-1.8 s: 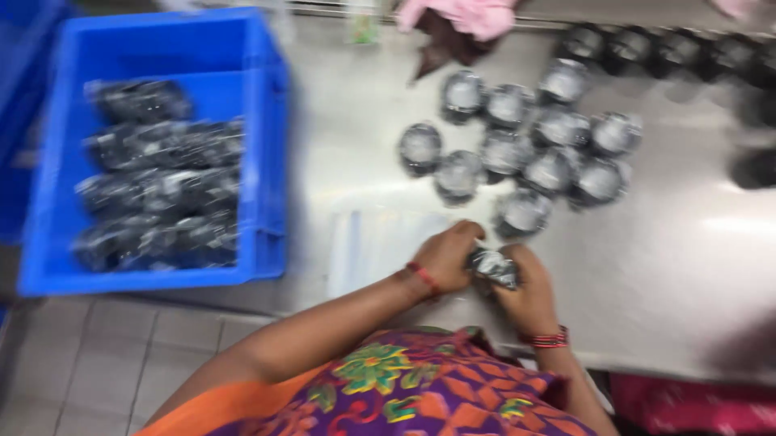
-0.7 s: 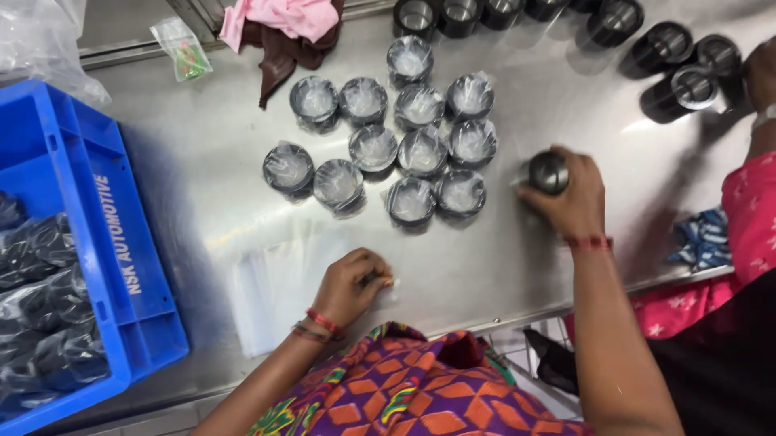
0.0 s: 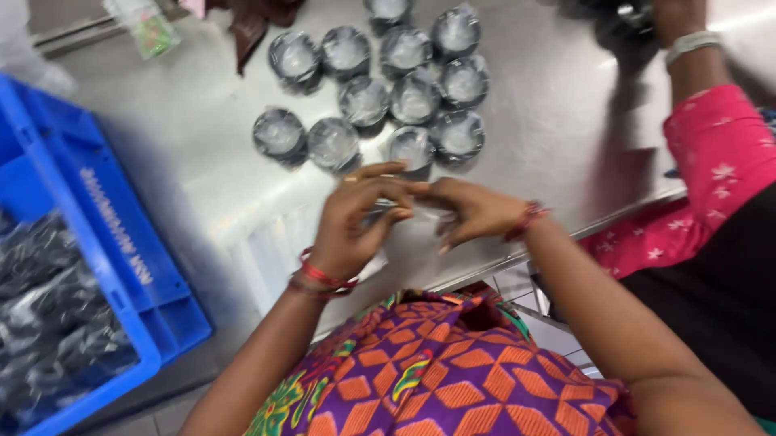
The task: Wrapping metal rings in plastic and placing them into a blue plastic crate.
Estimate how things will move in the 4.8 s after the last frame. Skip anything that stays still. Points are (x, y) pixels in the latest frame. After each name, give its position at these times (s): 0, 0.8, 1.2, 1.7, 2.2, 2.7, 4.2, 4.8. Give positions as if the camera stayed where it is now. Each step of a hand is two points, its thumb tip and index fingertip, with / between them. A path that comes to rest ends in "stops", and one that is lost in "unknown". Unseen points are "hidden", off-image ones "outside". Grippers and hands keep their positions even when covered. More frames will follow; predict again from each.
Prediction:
black metal ring: (394, 213) (400, 215) (393, 138) (389, 171) (364, 194) (298, 198) (51, 182) (42, 199)
plastic-wrapped black metal ring: (279, 133) (279, 133) (281, 130) (301, 133) (332, 147) (248, 233) outside outside
plastic-wrapped black metal ring: (332, 143) (332, 143) (332, 143) (332, 143) (308, 175) (274, 219) (9, 214) outside
plastic-wrapped black metal ring: (411, 150) (411, 150) (411, 150) (410, 166) (384, 193) (318, 197) (36, 197) (16, 201)
left hand: (409, 210)/(405, 207) (391, 223)/(379, 213) (292, 162)/(266, 106) (314, 158)/(292, 115) (339, 171)/(325, 124) (280, 246)/(254, 200) (46, 142)/(75, 139) (77, 194)/(70, 163)
right hand: (442, 247)/(418, 191) (400, 243)/(395, 209) (426, 160)/(415, 136) (394, 194)/(394, 127) (374, 209)/(365, 158) (311, 232)/(303, 156) (66, 173)/(55, 130) (417, 85)/(420, 71)

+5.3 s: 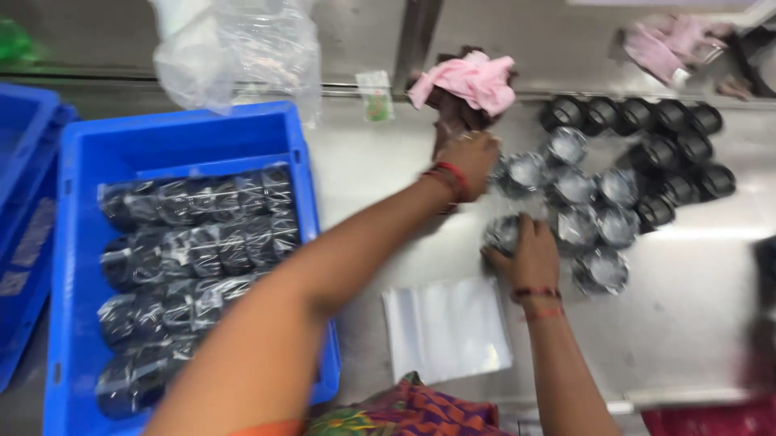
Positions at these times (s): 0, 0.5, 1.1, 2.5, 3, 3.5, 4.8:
plastic-wrapped black metal ring: (601, 270) (601, 270) (601, 270) (601, 270) (599, 253) (593, 262) (418, 214)
plastic-wrapped black metal ring: (492, 170) (468, 200) (206, 170) (259, 156) stops
plastic-wrapped black metal ring: (504, 236) (479, 221) (230, 171) (302, 152) stops
plastic-wrapped black metal ring: (524, 172) (524, 172) (524, 172) (192, 160) hidden hidden (273, 176)
bunch of plastic-wrapped rings: (588, 195) (588, 195) (588, 195) (588, 195) (588, 195) (571, 193) (402, 173)
black metal ring: (563, 114) (563, 114) (563, 114) (563, 114) (563, 114) (563, 114) (554, 244)
left hand: (487, 180)/(495, 147) (486, 201)/(463, 174) (234, 193)/(205, 152) (152, 142)/(159, 145) (395, 169)/(390, 121) (582, 209)/(578, 181) (472, 297)/(470, 296)
right hand: (485, 252)/(522, 215) (498, 229)/(491, 198) (255, 170)/(236, 155) (213, 183)/(197, 163) (569, 257)/(615, 210) (542, 269)/(596, 226) (535, 265)/(538, 220)

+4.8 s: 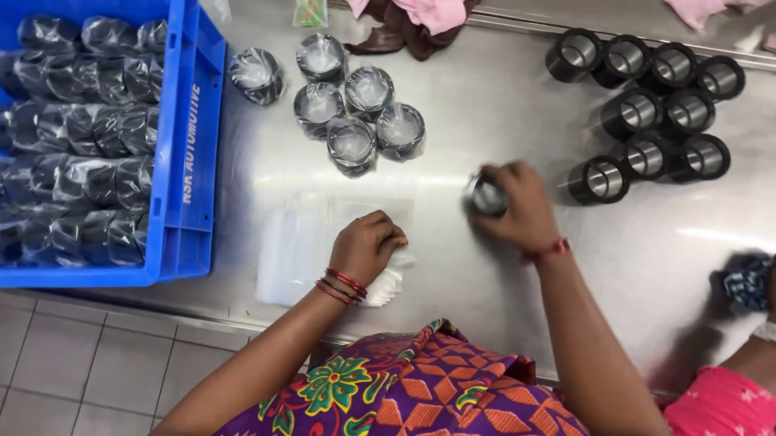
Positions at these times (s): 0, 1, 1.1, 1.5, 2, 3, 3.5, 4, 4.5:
black metal ring: (487, 195) (447, 224) (452, 225) (475, 220) (433, 84) stops
black metal ring: (599, 180) (599, 180) (599, 180) (599, 180) (598, 194) (448, 232) (480, 227) (456, 125) (456, 125)
black metal ring: (575, 53) (575, 53) (575, 53) (575, 53) (575, 53) (575, 53) (575, 53) (582, 46) (535, 170)
small clear plastic bag: (398, 257) (448, 242) (451, 238) hidden hidden hidden hidden hidden hidden
small clear plastic bag: hidden hidden hidden hidden (441, 258) (455, 242) (474, 229) hidden hidden
small clear plastic bag: hidden hidden hidden hidden hidden hidden hidden (425, 276) (448, 239)
left hand: (401, 243)/(399, 242) (432, 241)/(436, 203) (435, 233)/(438, 210) (438, 252)/(435, 220) (442, 241)/(439, 240) (441, 245)/(442, 213) (452, 240)/(452, 209) (436, 268)/(433, 257) (450, 235)/(447, 230)
right hand: (473, 217)/(484, 169) (443, 233)/(463, 217) (455, 243)/(464, 218) (480, 228)/(489, 217) (560, 210)/(607, 167) (449, 235)/(463, 220) (477, 231)/(494, 223) (524, 100)/(544, 42) (513, 205)/(518, 154)

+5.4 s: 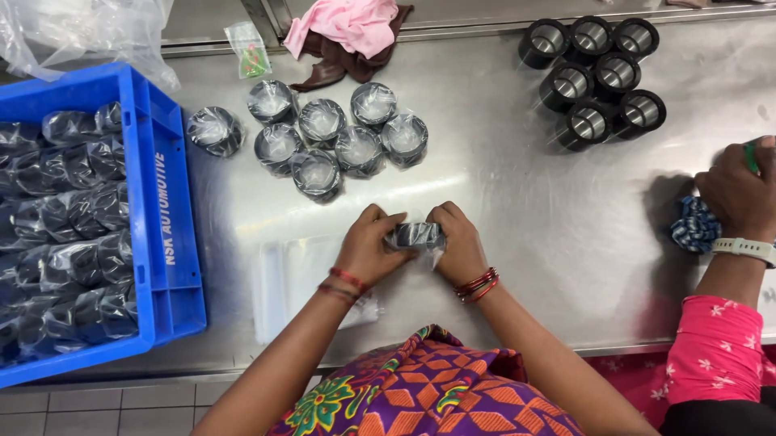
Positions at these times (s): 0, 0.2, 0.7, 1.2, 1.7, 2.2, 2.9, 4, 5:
black metal ring: (416, 236) (432, 234) (479, 115) stops
black metal ring: (584, 124) (584, 124) (584, 124) (521, 210) (446, 248) (435, 235) (477, 205) (451, 103) (451, 103)
black metal ring: (639, 113) (639, 113) (639, 113) (639, 113) (639, 113) (639, 113) (639, 113) (439, 256) (437, 238)
small clear plastic bag: hidden hidden (382, 299) (428, 273) (441, 233) (448, 250) (472, 207) hidden hidden
left hand: (415, 259)/(406, 217) (413, 239)/(412, 222) (388, 279)/(387, 271) (437, 264)/(432, 254) (427, 242)/(425, 237) (421, 239)/(419, 234) (411, 250)/(404, 216) (436, 245)/(432, 246) (425, 251)/(423, 227)
right hand: (421, 240)/(432, 227) (431, 259)/(432, 227) (509, 168)/(541, 121) (497, 229)/(532, 185) (464, 236)/(473, 218) (429, 241)/(439, 221) (473, 223)/(479, 204) (461, 241)/(472, 226) (436, 253)/(449, 233)

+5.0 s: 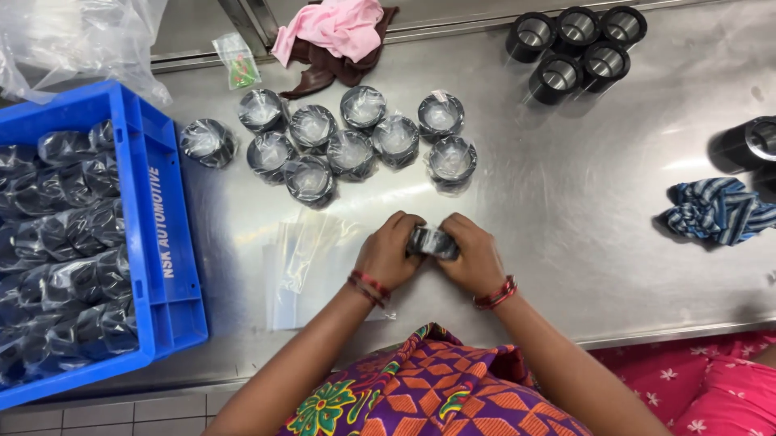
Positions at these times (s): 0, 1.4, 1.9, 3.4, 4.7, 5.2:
black metal ring: (432, 241) (447, 154) stops
black metal ring: (555, 78) (436, 245) (434, 234) (403, 185) stops
black metal ring: (604, 64) (604, 64) (604, 64) (504, 204) (422, 250) (469, 197)
small clear plastic bag: hidden (440, 223) (438, 257) hidden hidden hidden
left hand: (420, 255)/(417, 231) (432, 237)/(431, 231) (423, 248)/(422, 220) (421, 252)/(418, 246) (415, 261)/(408, 239) (387, 290)/(385, 281)
right hand: (431, 257)/(443, 236) (460, 219)/(467, 200) (445, 227)/(448, 219) (493, 218)/(520, 147) (414, 267)/(428, 246) (538, 122)/(549, 88)

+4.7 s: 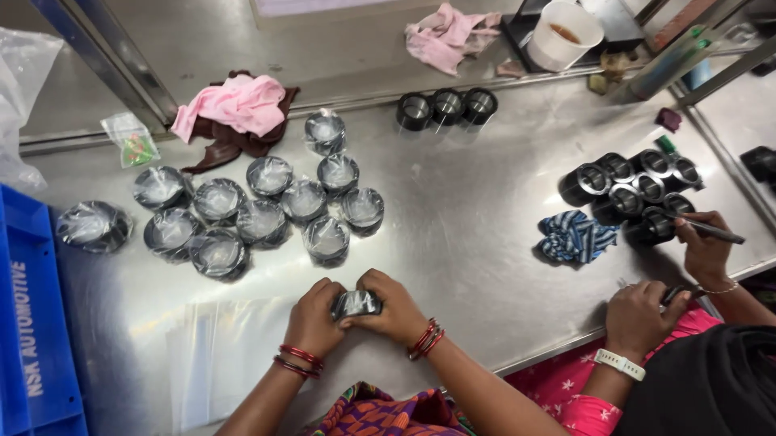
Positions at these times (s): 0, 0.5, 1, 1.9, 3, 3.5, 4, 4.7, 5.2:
black metal ring: (356, 304) (393, 248) stops
black metal ring: (413, 111) (413, 111) (421, 168) (331, 344) (353, 283) stops
black metal ring: (446, 107) (446, 107) (446, 107) (446, 107) (446, 107) (444, 186) (373, 342) (325, 349) (339, 318)
small clear plastic bag: hidden (317, 374) (327, 332) (365, 344) hidden hidden hidden hidden hidden
small clear plastic bag: hidden hidden hidden hidden (307, 372) (307, 345) (324, 353) (343, 366) (345, 314)
left hand: (351, 316)/(341, 295) (326, 352)/(323, 342) (327, 328)/(323, 328) (342, 335)/(338, 333) (310, 354)/(308, 341) (317, 352)/(310, 348) (323, 352)/(320, 346) (330, 362)/(324, 331) (348, 354)/(329, 323)
right hand: (350, 322)/(361, 299) (441, 176)/(445, 148) (428, 191)/(432, 146) (350, 354)/(339, 324) (421, 158)/(418, 129) (441, 207)/(442, 162) (380, 348)/(386, 291) (340, 345)/(352, 329) (347, 318)/(341, 291)

